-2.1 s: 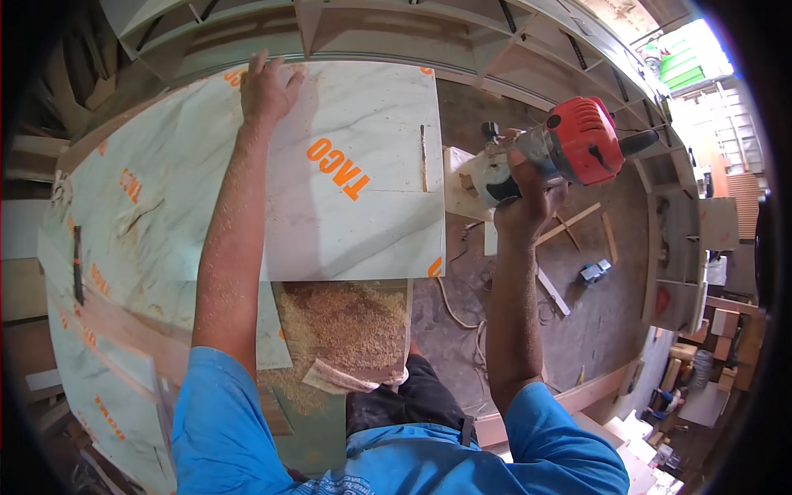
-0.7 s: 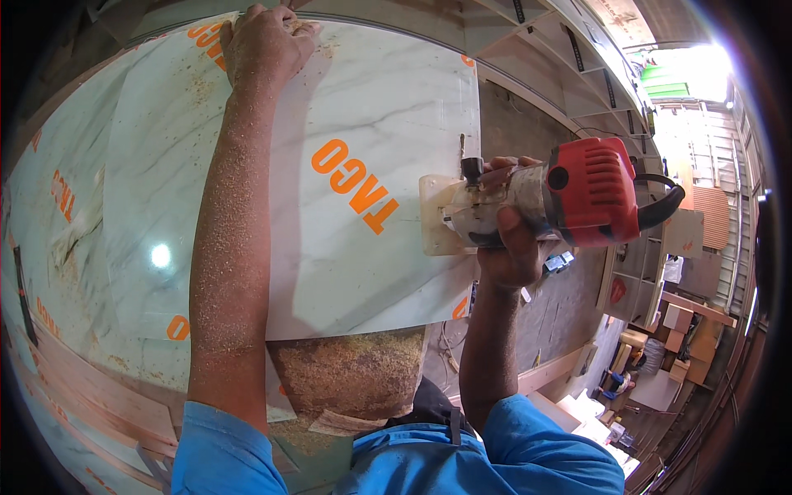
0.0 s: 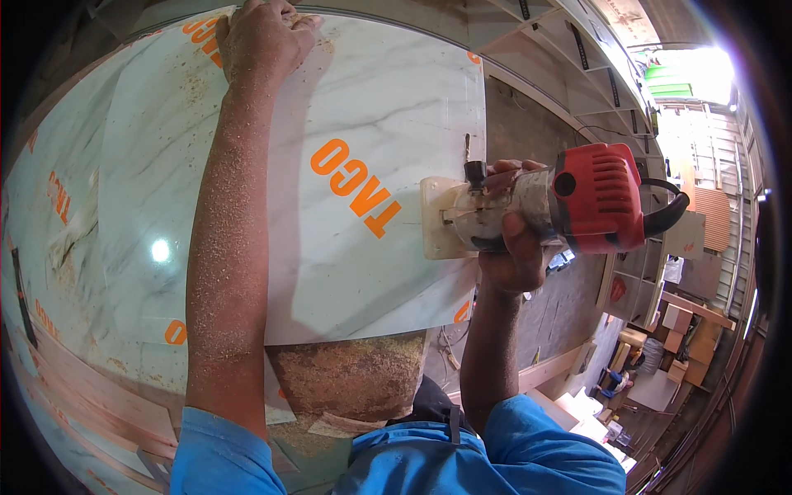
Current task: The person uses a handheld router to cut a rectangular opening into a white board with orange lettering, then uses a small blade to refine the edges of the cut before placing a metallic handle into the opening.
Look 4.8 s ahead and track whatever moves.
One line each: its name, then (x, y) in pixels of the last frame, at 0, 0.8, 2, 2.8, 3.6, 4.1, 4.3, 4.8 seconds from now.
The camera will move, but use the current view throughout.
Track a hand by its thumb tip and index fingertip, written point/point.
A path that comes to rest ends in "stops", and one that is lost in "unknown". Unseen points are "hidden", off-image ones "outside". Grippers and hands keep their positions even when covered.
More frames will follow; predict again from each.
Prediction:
red and silver handheld router: (544, 204) (528, 204) (520, 166) (510, 111) (502, 80) (500, 76) (501, 75) (502, 95)
left hand: (315, 19)/(291, 9) (292, 20)/(281, 19) (327, 16)/(297, 14) (327, 17)/(299, 15) (329, 20)/(298, 21) (327, 23)/(298, 26) (327, 21)/(296, 24) (341, 19)/(294, 22)
right hand: (510, 223)/(534, 158) (490, 222)/(522, 161) (487, 173)/(503, 133) (485, 108)/(495, 93) (474, 76)/(496, 63) (467, 71)/(500, 58) (464, 73)/(496, 57) (463, 95)/(497, 79)

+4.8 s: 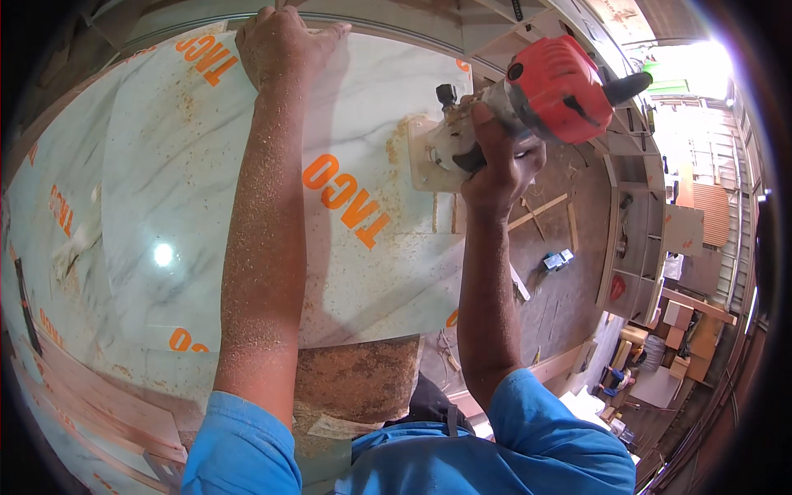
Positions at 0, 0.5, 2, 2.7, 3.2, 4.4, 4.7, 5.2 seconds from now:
red and silver handheld router: (510, 114) (512, 207) (512, 125) (519, 218) (517, 221) (520, 206) (521, 217) (523, 219)
left hand: (344, 31)/(297, 34) (343, 30)/(296, 33) (337, 24)/(296, 25) (335, 20)/(287, 16) stops
right hand: (472, 115)/(504, 97) (479, 216)/(504, 166) (484, 117)/(496, 102) (479, 229)/(515, 173) (491, 236)/(511, 172) (494, 210)/(510, 162) (479, 229)/(511, 172) (488, 228)/(511, 173)

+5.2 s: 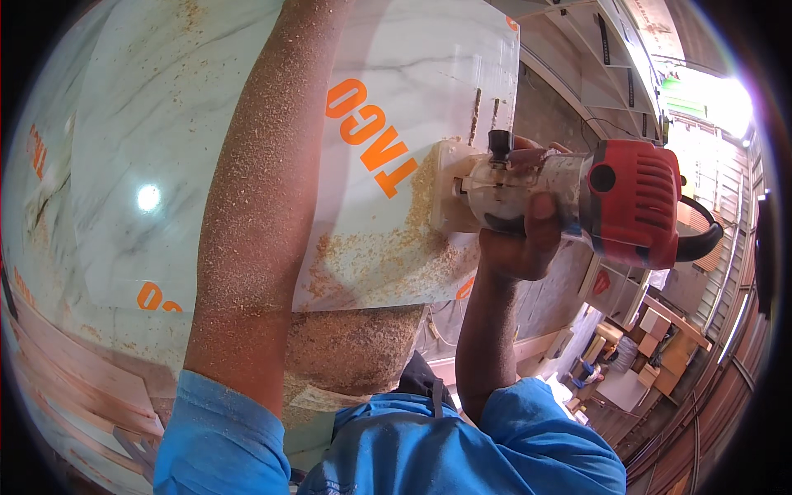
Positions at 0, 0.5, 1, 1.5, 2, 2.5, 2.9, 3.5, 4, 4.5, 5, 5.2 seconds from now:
red and silver handheld router: (569, 196) (567, 191) (571, 92) (572, 80) (571, 80) (572, 162) (565, 198) (559, 217) (566, 182) (571, 95) (570, 87) (571, 86)
right hand: (536, 197)/(558, 144) (537, 199)/(564, 135) (562, 79)/(564, 63) (548, 70)/(551, 58) (534, 69)/(538, 55) (540, 153)/(547, 114) (550, 206)/(549, 149) (530, 230)/(557, 156) (542, 185)/(554, 133) (562, 77)/(550, 61) (550, 69)/(564, 59) (536, 68)/(559, 57)

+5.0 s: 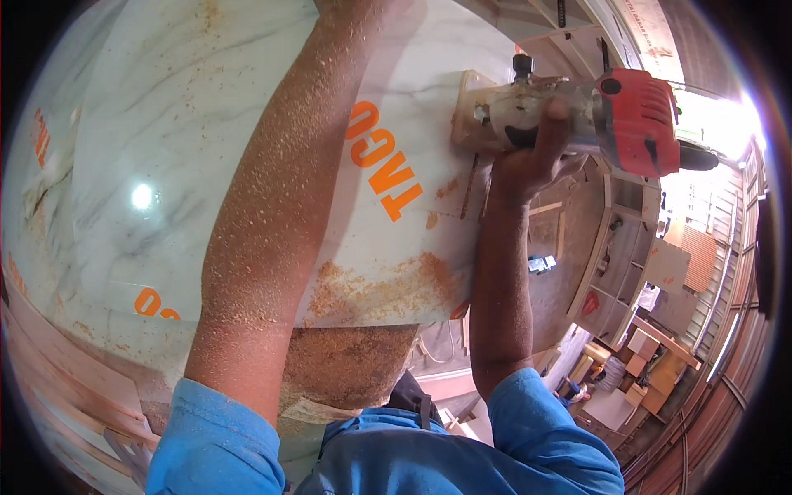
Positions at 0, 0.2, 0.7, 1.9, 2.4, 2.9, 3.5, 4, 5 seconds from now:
red and silver handheld router: (574, 120) (575, 119) (575, 106) (599, 127) (592, 125) (589, 118) (588, 113) (587, 109) (583, 106)
left hand: outside outside (440, 4)/outside (473, 166)/(488, 76) (469, 156)/(485, 73) (467, 152)/(486, 76) (466, 151)/(486, 78) (473, 148)/(480, 78) (459, 147)/(482, 83)
right hand: (557, 103)/(569, 91) (543, 100)/(565, 89) (534, 82)/(572, 78) (564, 108)/(585, 99) (560, 106)/(577, 99) (558, 102)/(572, 93) (555, 97)/(575, 92) (547, 101)/(568, 87) (546, 90)/(567, 87)

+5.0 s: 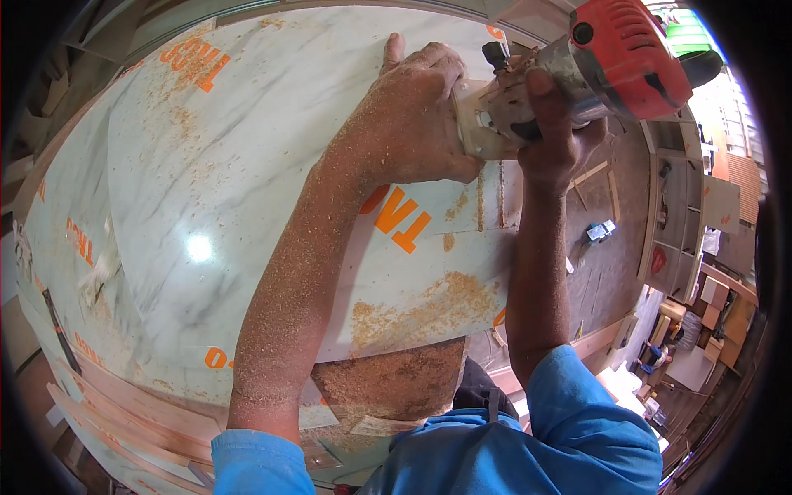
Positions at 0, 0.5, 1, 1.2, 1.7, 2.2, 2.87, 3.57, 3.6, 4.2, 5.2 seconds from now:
red and silver handheld router: (569, 78) (567, 77) (573, 77) (571, 75) (567, 76) (566, 76) (566, 79) (575, 84) (576, 84) (583, 93) (572, 97)
left hand: (461, 159)/(464, 85) (462, 160)/(465, 87) (472, 155)/(453, 88) (473, 156)/(454, 89) (460, 159)/(462, 92) (459, 157)/(455, 92) (462, 159)/(443, 88) (488, 147)/(456, 89) (492, 142)/(454, 90) (488, 143)/(453, 92) (482, 160)/(452, 86)
right hand: (522, 76)/(549, 61) (522, 73)/(548, 56) (526, 76)/(552, 58) (522, 79)/(548, 61) (512, 78)/(537, 58) (520, 75)/(554, 52) (507, 84)/(530, 62) (538, 84)/(551, 64) (542, 83)/(553, 63) (541, 96)/(545, 86) (534, 87)/(550, 68)

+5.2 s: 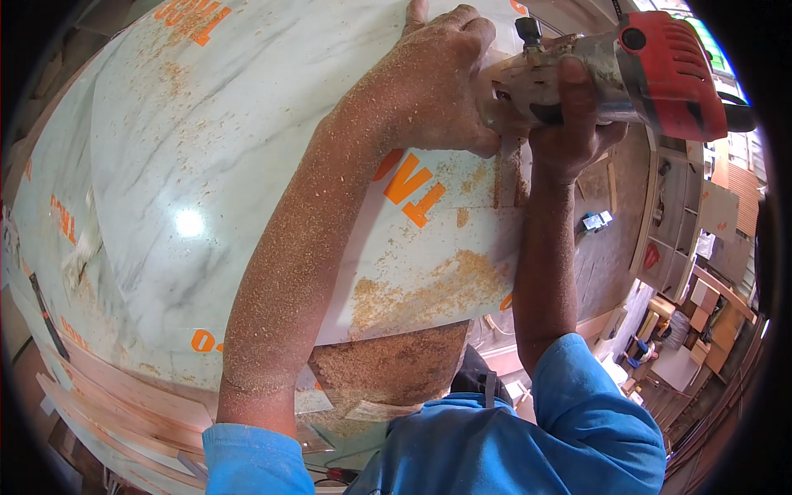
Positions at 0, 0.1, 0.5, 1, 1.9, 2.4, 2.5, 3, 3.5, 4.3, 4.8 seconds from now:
red and silver handheld router: (604, 79) (604, 80) (604, 73) (612, 80) (617, 93) (619, 97) (618, 96) (704, 167) (642, 207) (622, 219) (618, 217)
left hand: (505, 133)/(476, 53) (505, 133)/(480, 52) (493, 114)/(479, 64) (513, 117)/(485, 42) (512, 112)/(480, 57) (518, 118)/(489, 49) (519, 117)/(488, 51) (525, 108)/(477, 24) (497, 270)/(497, 130) (497, 245)/(504, 147) (495, 239)/(502, 145)
right hand: (566, 64)/(582, 47) (575, 64)/(584, 49) (574, 57)/(584, 42) (576, 68)/(588, 53) (569, 84)/(593, 69) (599, 89)/(609, 75) (586, 87)/(599, 73) (709, 164)/(690, 118) (587, 208)/(618, 170) (585, 213)/(621, 172) (578, 211)/(613, 168)

